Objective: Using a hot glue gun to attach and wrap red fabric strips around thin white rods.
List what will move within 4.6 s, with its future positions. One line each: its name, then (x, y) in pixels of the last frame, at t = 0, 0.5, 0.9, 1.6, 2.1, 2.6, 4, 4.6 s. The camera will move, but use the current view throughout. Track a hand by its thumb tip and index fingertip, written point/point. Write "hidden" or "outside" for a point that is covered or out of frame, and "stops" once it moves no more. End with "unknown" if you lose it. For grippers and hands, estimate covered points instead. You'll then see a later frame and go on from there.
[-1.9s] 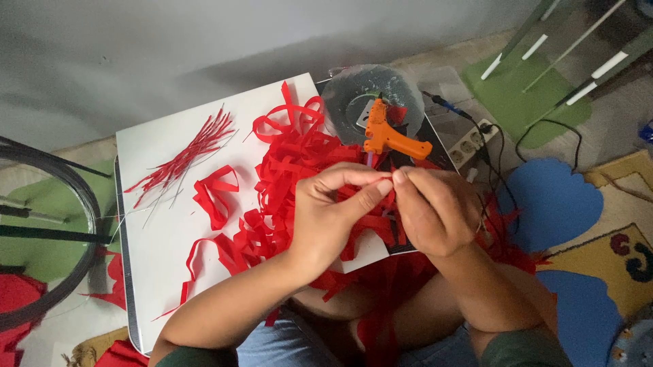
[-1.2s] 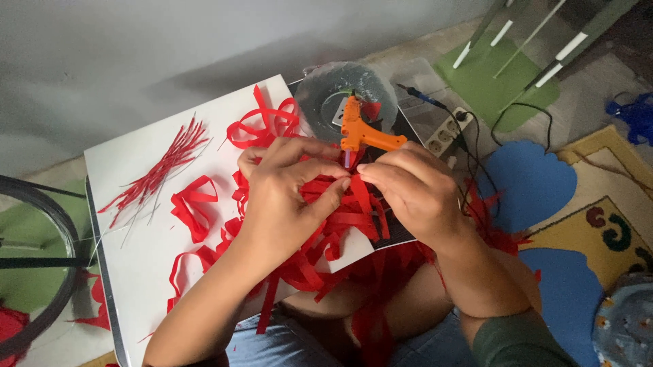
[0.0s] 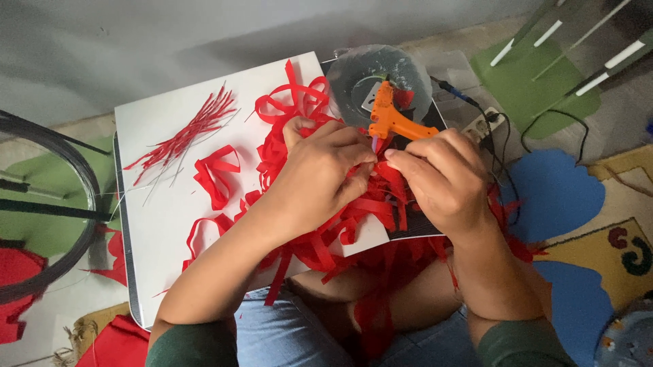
thin white wire rod: (382, 160) (376, 147) (450, 122) (444, 139) (467, 114) (466, 109) (446, 100) hidden
red fabric strip: (389, 173) (374, 165) (384, 153) (389, 159) (391, 169) (392, 155) (402, 142) (227, 73)
left hand: (365, 173)/(369, 169) (360, 165)/(357, 165) (364, 154)/(363, 160) (375, 154)/(373, 159) (379, 171)/(378, 168) (394, 156)/(398, 139) (368, 139)/(365, 137) (209, 92)/(205, 89)
right hand: (397, 154)/(386, 158) (385, 158)/(381, 137) (403, 168)/(410, 163) (398, 154)/(392, 145) (394, 157)/(392, 156) (395, 153)/(397, 152) (458, 160)/(438, 113) (637, 86)/outside

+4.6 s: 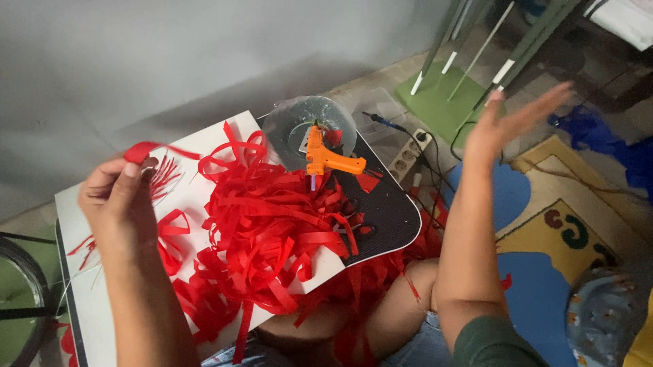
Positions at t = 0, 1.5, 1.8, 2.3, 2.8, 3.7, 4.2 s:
thin white wire rod: hidden (159, 132) (173, 124) (217, 112) (165, 114) (187, 141) (157, 131)
red fabric strip: (151, 148) (205, 167) (210, 171) (235, 173) (199, 169) (191, 194) (191, 194)
left hand: (135, 167)/(131, 165) (200, 180)/(196, 177) (210, 185)/(207, 180) (234, 190)/(229, 181) (199, 183)/(193, 183) (185, 209)/(181, 204) (186, 208)/(182, 203)

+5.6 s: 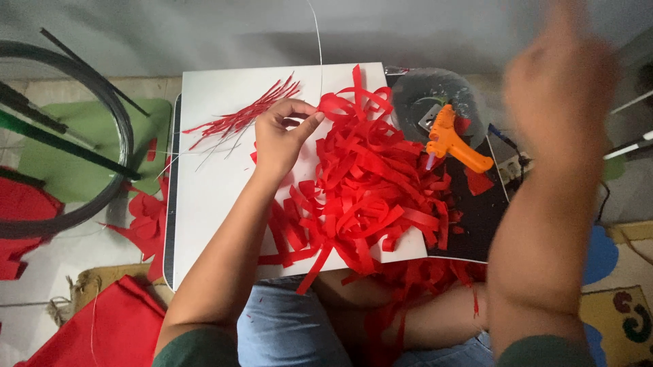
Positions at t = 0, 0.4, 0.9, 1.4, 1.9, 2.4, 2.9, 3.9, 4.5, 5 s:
thin white wire rod: (320, 51) (311, 49) (320, 52) (329, 49) (330, 69) (382, 74) (408, 132) (420, 88) (410, 102) (419, 99)
red fabric strip: (332, 104) (324, 102) (326, 103) (332, 107) (340, 114) (370, 130) (367, 160) (370, 149) (368, 141) (384, 155)
left hand: (321, 114)/(317, 116) (316, 112)/(313, 114) (319, 113)/(316, 116) (322, 117)/(319, 116) (327, 122)/(322, 123) (355, 141)/(352, 136) (364, 161)/(361, 157) (362, 148)/(359, 143) (354, 148)/(359, 147) (360, 162)/(370, 151)
right hand: (543, 61)/(538, 10) (451, 237)/(435, 227) (247, 303)/(198, 285) (326, 313)/(304, 273) (298, 228)/(292, 170) (431, 172)/(432, 146) (372, 151)/(372, 155) (371, 139)/(368, 143) (377, 137)/(375, 134) (378, 136)/(382, 141)

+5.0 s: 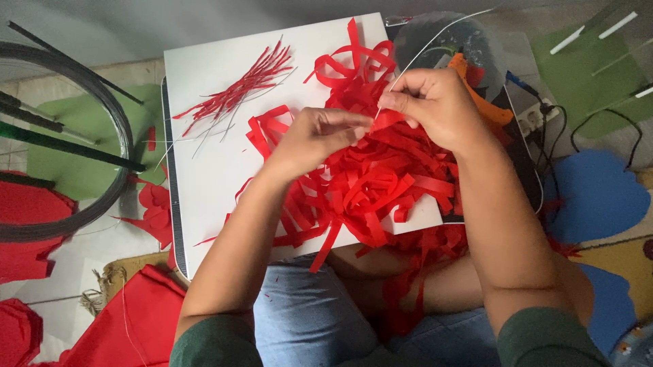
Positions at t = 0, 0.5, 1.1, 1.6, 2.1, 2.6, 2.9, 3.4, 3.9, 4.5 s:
orange hot glue gun: (469, 90) (469, 90) (469, 90) (469, 90) (473, 72) (447, 172) (414, 176) stops
thin white wire rod: (423, 48) (404, 74) (377, 74) (357, 68) (345, 57) (336, 63) (332, 70) (339, 69) (339, 70) (354, 74)
red fabric strip: (387, 119) (368, 142) (373, 144) (372, 138) hidden hidden hidden hidden hidden hidden
left hand: (361, 130)/(371, 117) (358, 142)/(363, 106) (353, 135)/(364, 128) (343, 128)/(352, 113) (337, 110)/(338, 106) (335, 106)/(335, 102) (334, 107)/(335, 99) (338, 113)/(338, 103) (337, 113)/(338, 104) (349, 125)/(348, 118)
right hand: (379, 98)/(384, 104) (362, 132)/(360, 124) (384, 150)/(379, 136) (467, 114)/(476, 83) (486, 107)/(510, 54) (457, 207)/(436, 180) (421, 200)/(416, 180) (418, 192)/(419, 195) (418, 195)/(421, 183) (419, 191)/(420, 192)

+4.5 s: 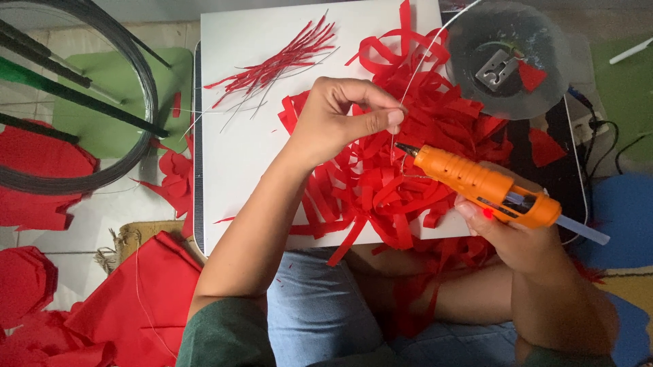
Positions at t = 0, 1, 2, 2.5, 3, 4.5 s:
orange hot glue gun: (483, 188) (476, 189) (476, 190) (479, 191) (490, 203) (538, 88)
thin white wire rod: (419, 64) (419, 67) (422, 69) (423, 67) (430, 66) (441, 69)
left hand: (403, 121)/(404, 113) (398, 123)/(401, 118) (399, 126)/(401, 122) (398, 127)/(401, 121) (399, 129)/(403, 123) (401, 138)/(404, 129)
right hand: (463, 201)/(463, 202) (458, 202)/(463, 195) (459, 206)/(463, 193) (460, 206)/(464, 195) (465, 216)/(465, 208) (525, 102)/(575, 43)

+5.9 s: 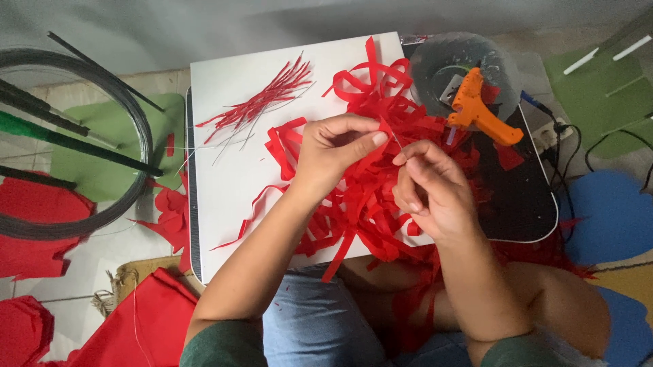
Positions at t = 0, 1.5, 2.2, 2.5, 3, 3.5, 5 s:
thin white wire rod: (398, 143) (402, 138) (396, 144) (397, 154) (404, 154) (404, 142) (413, 135)
red fabric strip: (386, 128) (391, 131) (391, 132) (391, 141) (395, 144) (393, 142) (400, 142)
left hand: (385, 139)/(384, 126) (392, 145)/(388, 134) (392, 145)/(389, 134) (390, 149)/(390, 139) (394, 151)/(392, 144) (394, 150)/(390, 145) (379, 139)/(387, 159)
right hand: (413, 162)/(398, 156) (413, 150)/(406, 145) (396, 155)/(392, 151) (394, 167)/(394, 156) (399, 159)/(410, 163) (405, 141)/(411, 147) (429, 133)/(428, 133)

